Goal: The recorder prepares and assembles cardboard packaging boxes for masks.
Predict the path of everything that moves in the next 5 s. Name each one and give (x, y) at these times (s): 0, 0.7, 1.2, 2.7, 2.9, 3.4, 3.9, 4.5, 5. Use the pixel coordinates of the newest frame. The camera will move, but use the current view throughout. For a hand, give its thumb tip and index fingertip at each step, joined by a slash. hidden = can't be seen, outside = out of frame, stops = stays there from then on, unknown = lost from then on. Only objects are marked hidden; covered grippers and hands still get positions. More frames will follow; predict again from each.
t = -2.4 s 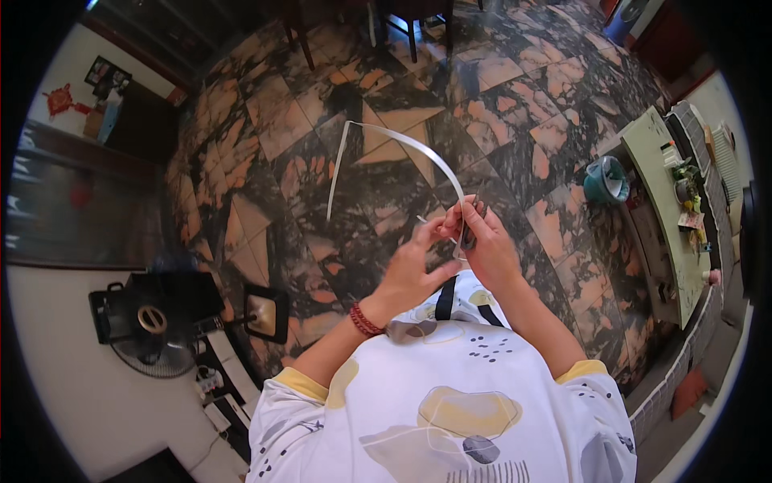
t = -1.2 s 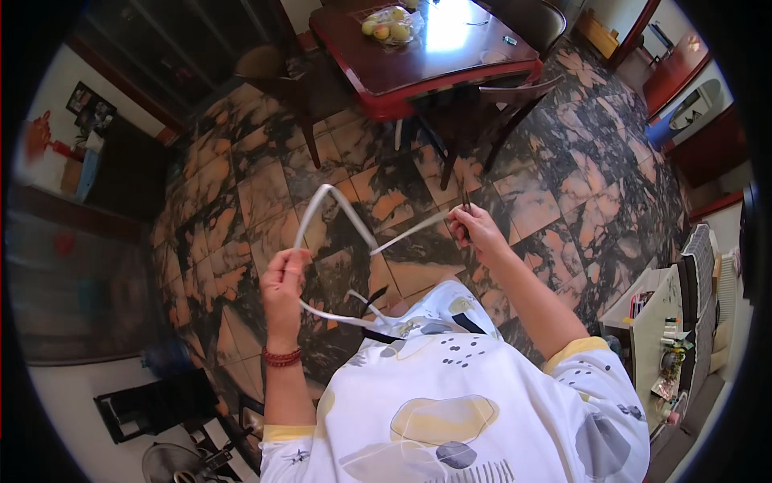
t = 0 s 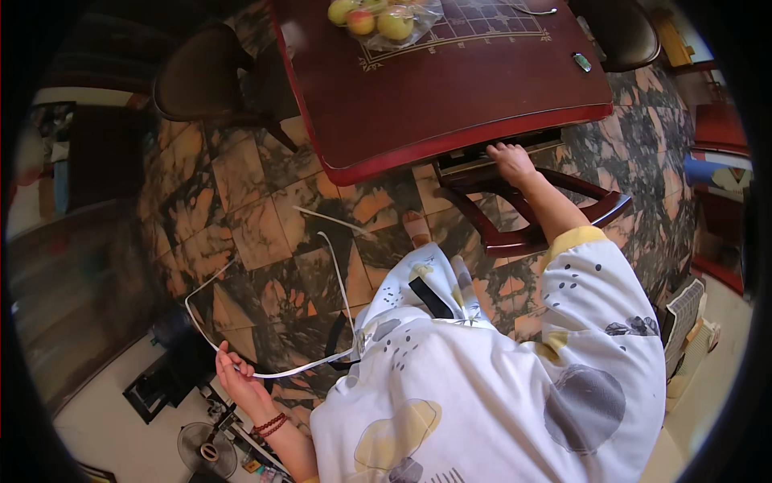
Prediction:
white plastic packing strap: (259, 374) (240, 370) (258, 447) outside outside outside outside outside (307, 457)
left hand: (215, 351)/(218, 339) (228, 365)/(230, 353) (276, 421)/(266, 418) (337, 473)/(328, 469) (339, 478)/(334, 479) outside outside outside outside
right hand: (496, 154)/(489, 146) (461, 162)/(457, 158) (236, 368)/(239, 376) (290, 474)/(298, 475) (282, 469)/(290, 470) (248, 447)/(254, 449) (269, 466)/(271, 465) outside/(279, 481) (254, 458)/(255, 455)

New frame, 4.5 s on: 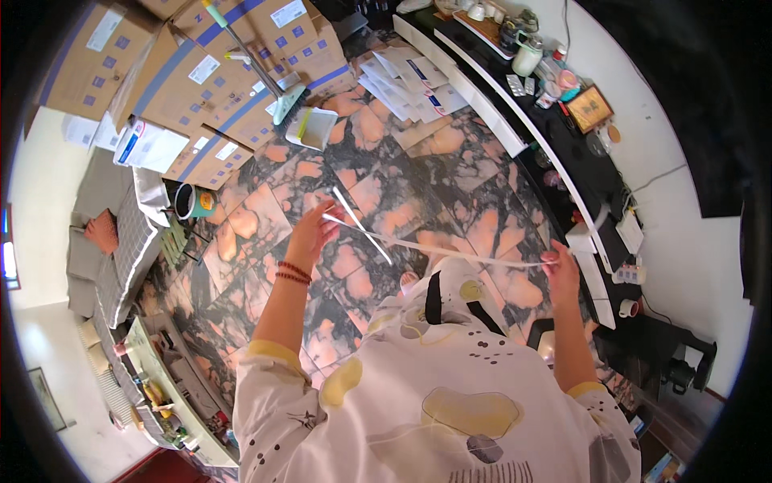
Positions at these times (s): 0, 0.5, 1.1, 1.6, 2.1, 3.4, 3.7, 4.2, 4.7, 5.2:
white plastic packing strap: (428, 249) (464, 222) (513, 190) stops
stack of flattened white mask boxes: (410, 87) (410, 87) (410, 87) (410, 87) (403, 83) (403, 107) (401, 117) (405, 104) (409, 129) (410, 126)
left hand: (313, 199)/(326, 198) (340, 81)/(346, 90) (362, 87)/(359, 93) (362, 90)/(360, 95) (370, 84)/(369, 89) (380, 63)/(368, 55) (376, 71)/(366, 72) (380, 74)/(380, 76) (378, 111)/(374, 97) (381, 111)/(381, 113)
right hand: (560, 242)/(549, 238) (589, 234)/(584, 234) (505, 188)/(510, 190) (456, 208)/(456, 207) (427, 101)/(426, 105) (441, 156)/(449, 155) (432, 111)/(428, 118) (432, 106)/(437, 110) (437, 161)/(455, 171) (437, 155)/(439, 162)

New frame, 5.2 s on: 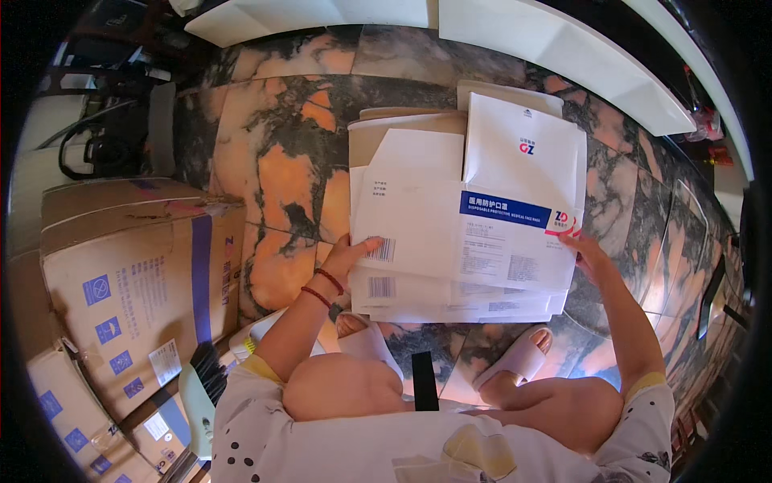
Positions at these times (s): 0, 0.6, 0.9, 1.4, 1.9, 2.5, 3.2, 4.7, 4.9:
stack of flattened white mask boxes: (462, 211) (469, 223) (491, 160) (473, 205) (476, 203) (463, 226) (457, 227) (467, 211) (467, 208)
left hand: (375, 238)/(374, 231) (372, 248)/(374, 229) (331, 186)/(323, 153) (360, 210)/(355, 184) (354, 198)/(348, 185) (378, 204)/(344, 180) (356, 214)/(355, 210) (374, 185)/(350, 173) (381, 184)/(364, 175)
right hand: (558, 232)/(554, 229) (567, 252)/(566, 236) (628, 217)/(627, 205) (579, 241)/(587, 212) (593, 242)/(601, 225) (557, 223)/(580, 198) (553, 231)/(547, 226) (550, 215)/(565, 203) (554, 214)/(564, 209)

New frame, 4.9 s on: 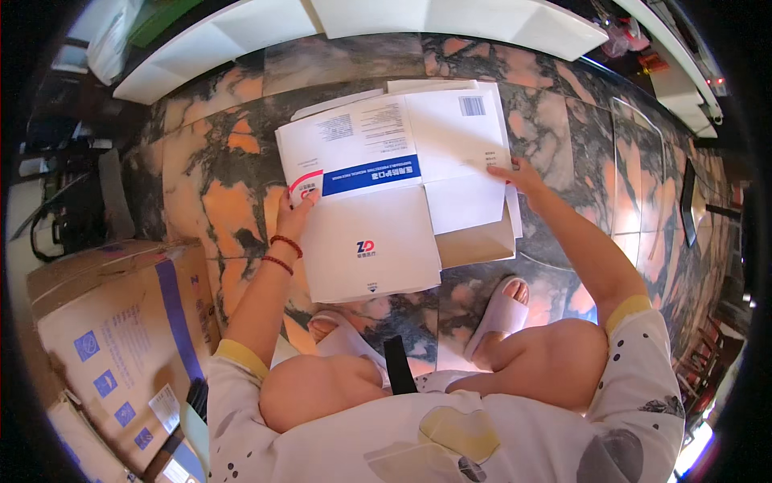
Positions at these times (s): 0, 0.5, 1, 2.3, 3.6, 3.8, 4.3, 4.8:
white plastic packing strap: (613, 133) (613, 133) (613, 133) (613, 133) (593, 152) (590, 152) (429, 261) (278, 167)
stack of flattened white mask boxes: (398, 184) (397, 192) (397, 183) (401, 195) (420, 201) (425, 196) (447, 184) (469, 185)
left hand: (310, 186)/(297, 184) (307, 208)/(310, 199) (316, 210)/(324, 202) (327, 223)/(340, 215) (368, 257)/(377, 250) (377, 254)/(383, 244) (440, 276)/(440, 224) (354, 229)/(354, 223)
right hand: (487, 163)/(499, 157) (490, 161)/(488, 158) (499, 133)/(500, 130) (524, 257)/(533, 242) (522, 245)/(493, 235) (545, 236)/(505, 225) (575, 202)/(556, 209) (576, 201)/(569, 192)

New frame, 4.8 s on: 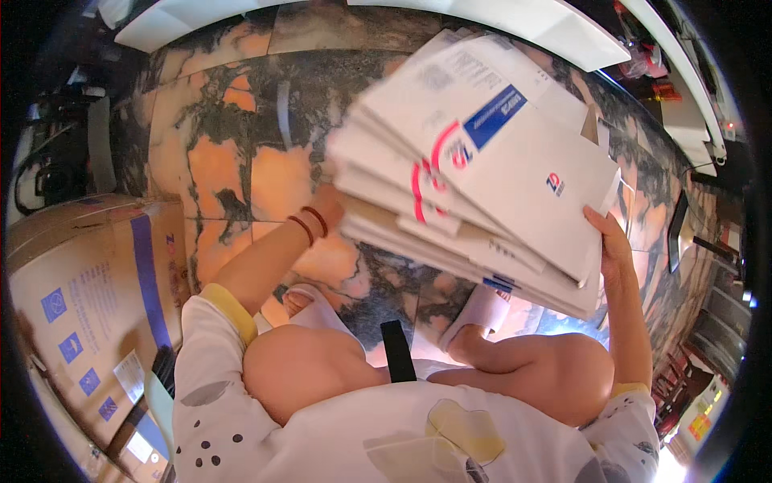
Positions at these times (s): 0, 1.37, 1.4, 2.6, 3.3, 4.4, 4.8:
white plastic packing strap: (285, 121) (567, 146) (566, 145) (573, 136) (564, 136) (568, 131) (558, 119)
stack of flattened white mask boxes: (482, 169) (426, 160) (426, 160) (434, 167) (439, 153) (443, 160) (434, 168)
left hand: (351, 199)/(352, 193) (255, 169)/(250, 186) (255, 173)/(248, 192) (349, 149)/(345, 129) (339, 112)/(330, 117) (329, 131)/(332, 137) (356, 138)/(339, 134)
right hand: (584, 202)/(575, 194) (566, 165)/(567, 161) (566, 158)/(562, 159) (521, 167)/(522, 166) (519, 151)/(519, 148) (527, 76)/(538, 72) (481, 59)/(484, 65)

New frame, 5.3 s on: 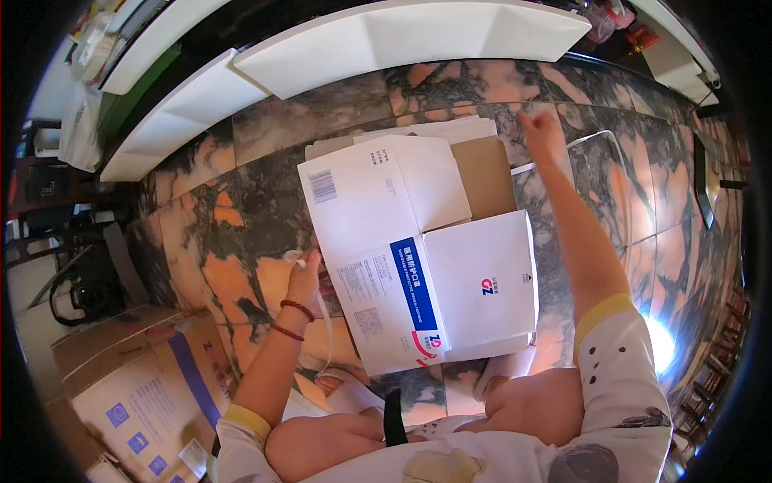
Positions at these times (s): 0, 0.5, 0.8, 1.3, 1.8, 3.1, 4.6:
white plastic packing strap: (525, 168) (527, 181) (547, 233) (546, 219) (535, 236) (433, 266) (427, 266)
left hand: (311, 247)/(314, 240) (269, 264)/(281, 277) (284, 280)/(288, 299) (275, 328)/(268, 332) (390, 344)/(378, 322) (415, 283)/(398, 287) (333, 241)/(340, 247)
right hand: (515, 108)/(528, 121) (558, 178)/(551, 177) (587, 225)/(579, 221) (598, 202)/(584, 202) (434, 216)/(421, 209) (445, 269)/(446, 264) (481, 254)/(486, 275)

